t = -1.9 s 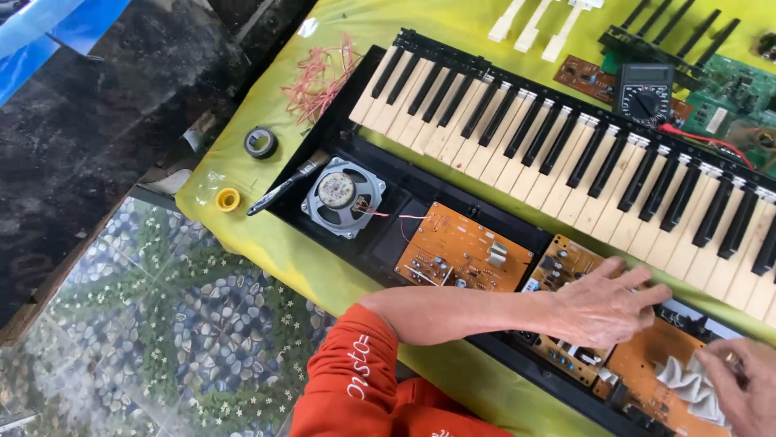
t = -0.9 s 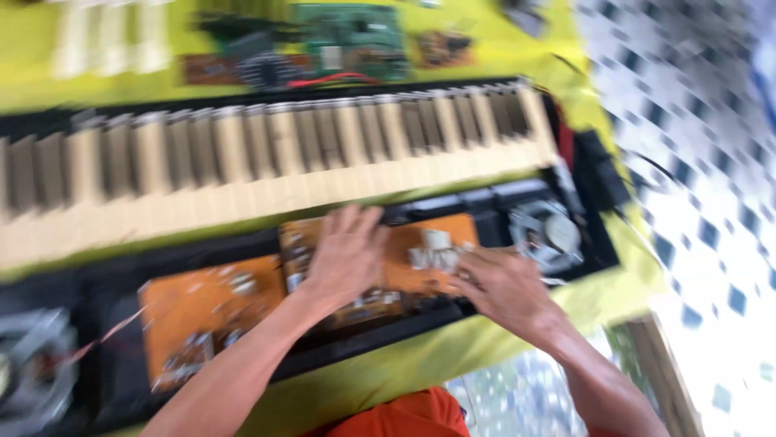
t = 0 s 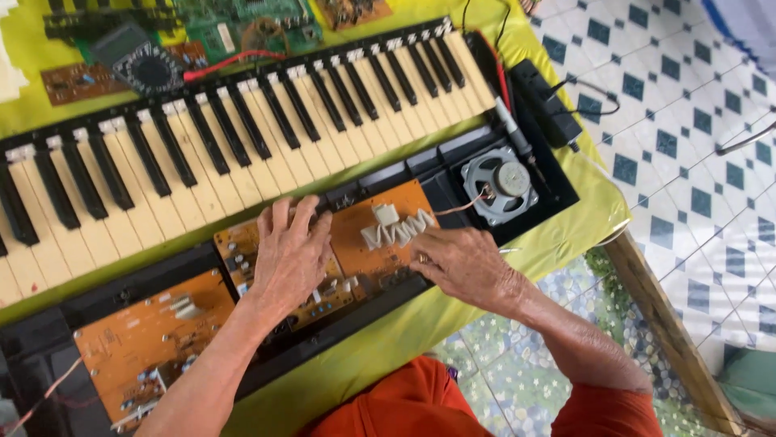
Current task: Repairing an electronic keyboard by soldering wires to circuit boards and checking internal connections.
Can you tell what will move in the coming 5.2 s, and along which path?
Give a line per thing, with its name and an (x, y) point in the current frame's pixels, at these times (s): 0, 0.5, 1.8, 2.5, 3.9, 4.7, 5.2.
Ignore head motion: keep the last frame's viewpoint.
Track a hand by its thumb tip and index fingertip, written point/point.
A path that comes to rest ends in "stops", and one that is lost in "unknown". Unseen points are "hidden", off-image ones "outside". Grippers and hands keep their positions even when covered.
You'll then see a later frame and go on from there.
thin metal screwdriver: (504, 252) (477, 266) (419, 227) (441, 200) (439, 192) (374, 255) (333, 297)
left hand: (323, 239)/(324, 221) (323, 242)/(322, 223) (317, 243)/(320, 222) (316, 237)/(319, 217) (321, 236)/(343, 231) (330, 283)/(334, 273) (310, 305)/(321, 297)
right hand: (412, 265)/(423, 262) (393, 278)/(397, 276) (364, 284)/(365, 279) (371, 251)/(369, 252) (350, 242)/(358, 242) (344, 270)/(334, 268) (364, 283)/(338, 271)

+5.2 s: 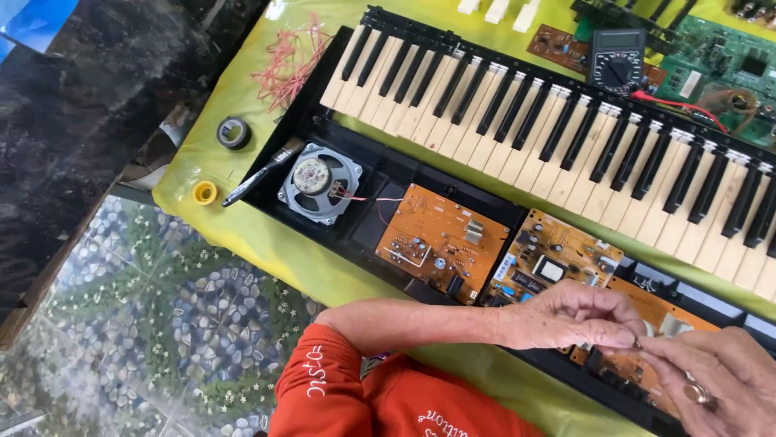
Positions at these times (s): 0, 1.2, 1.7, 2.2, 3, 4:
thin metal screwdriver: (626, 350) (635, 336) (639, 332) hidden hidden (673, 335)
left hand: (623, 340)/(638, 345) (579, 350)/(589, 348) (559, 345)/(564, 340) (556, 344)/(557, 346) (533, 353)/(547, 359) (535, 346)/(547, 352)
right hand: (645, 367)/(641, 336) (640, 368)/(631, 342) (642, 370)/(620, 348) (626, 356)/(609, 348) (602, 358)/(596, 361) (576, 349)/(594, 368)

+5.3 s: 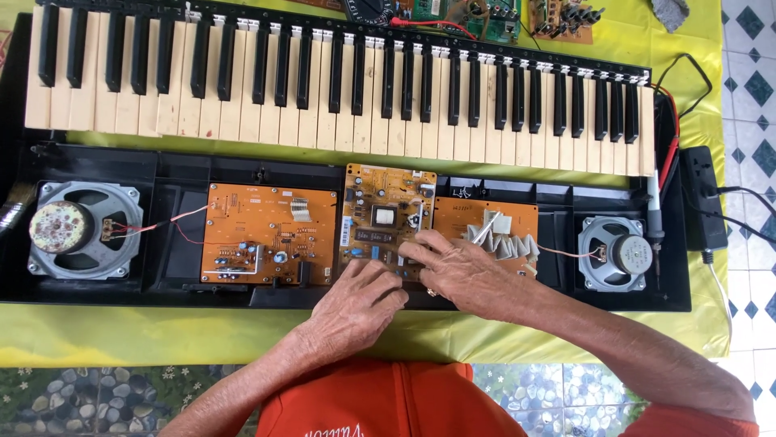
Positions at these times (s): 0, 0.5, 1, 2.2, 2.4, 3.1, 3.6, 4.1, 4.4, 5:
thin metal screwdriver: (483, 231) (486, 229) (478, 226) (480, 226) (476, 226) (551, 182) (528, 174) (520, 183) (519, 183) (518, 192)
left hand: (392, 295)/(402, 294) (392, 295)/(404, 294) (391, 295)/(403, 294) (407, 303)/(407, 289) (407, 304)/(405, 291) (441, 312)/(436, 267) (457, 307)/(442, 247) stops
right hand: (429, 279)/(442, 287) (436, 277)/(449, 290) (434, 272)/(451, 290) (426, 278)/(444, 287) (435, 277)/(439, 284) (473, 204)/(465, 198) (457, 196)/(452, 194) (449, 198)/(449, 194) stops

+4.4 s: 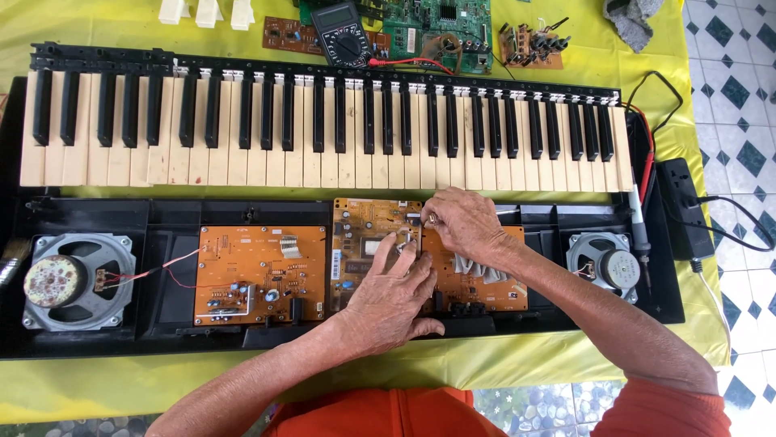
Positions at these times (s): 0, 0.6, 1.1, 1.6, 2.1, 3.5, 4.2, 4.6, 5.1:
left hand: (446, 334)/(429, 275) (446, 332)/(430, 276) (445, 330)/(430, 275) (445, 324)/(431, 274) (441, 323)/(430, 274) (426, 236)/(423, 232) (430, 234)/(425, 232) (426, 235)/(427, 228) (435, 236)/(433, 232)
right hand: (431, 225)/(431, 224) (430, 226)/(430, 225) (430, 235)/(433, 225) (427, 234)/(431, 223) (423, 231)/(437, 223) (534, 228)/(536, 225) (533, 238)/(534, 240) (530, 242)/(530, 247) (522, 241)/(528, 238)

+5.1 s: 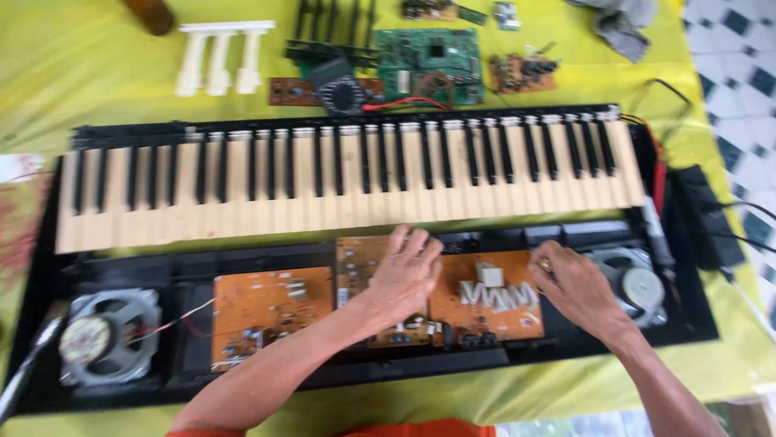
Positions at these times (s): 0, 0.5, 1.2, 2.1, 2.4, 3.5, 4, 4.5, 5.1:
thin metal screwdriver: hidden hidden hidden (618, 284) (619, 285) (551, 253) (556, 294) hidden hidden
left hand: (436, 269)/(434, 265) (425, 269)/(432, 259) (423, 279)/(426, 269) (433, 276)/(445, 258) stops
right hand: (530, 266)/(536, 262) (545, 261)/(548, 266) (538, 260)/(540, 259) (534, 260)/(546, 269) (531, 264)/(541, 266) (561, 240)/(564, 243) (569, 278)/(570, 284) (572, 312)/(577, 326) (568, 322)/(572, 330)

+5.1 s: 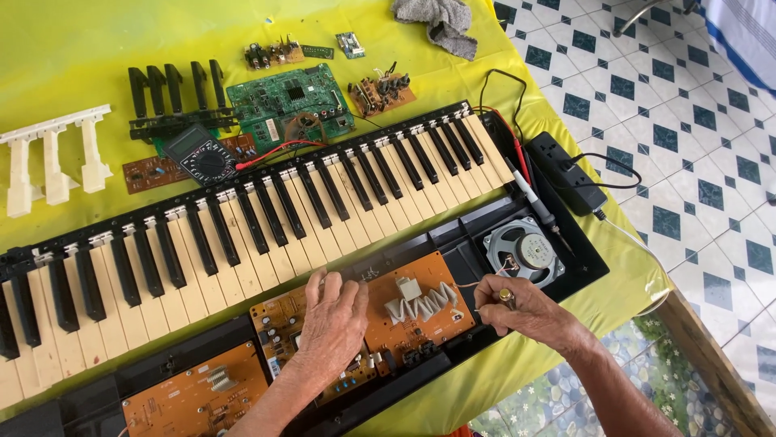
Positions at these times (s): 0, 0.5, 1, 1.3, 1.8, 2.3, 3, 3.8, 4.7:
thin metal screwdriver: hidden hidden (545, 321) (563, 318) (567, 324) (557, 327) (564, 313) (574, 294) (442, 267)
left hand: (359, 311)/(361, 284) (357, 311)/(359, 291) (355, 311)/(359, 292) (352, 308)/(359, 292) (351, 308)/(359, 295) (350, 308)/(358, 294) (349, 309)/(359, 293) (351, 310)/(359, 296) (334, 320)/(342, 312)
right hand: (480, 311)/(485, 317) (467, 310)/(470, 318) (459, 323)/(464, 325) (469, 312)/(476, 312) (479, 316)/(482, 318) (478, 316)/(480, 316) (478, 318)/(484, 319) (478, 280)/(484, 281) (392, 314)/(389, 310)

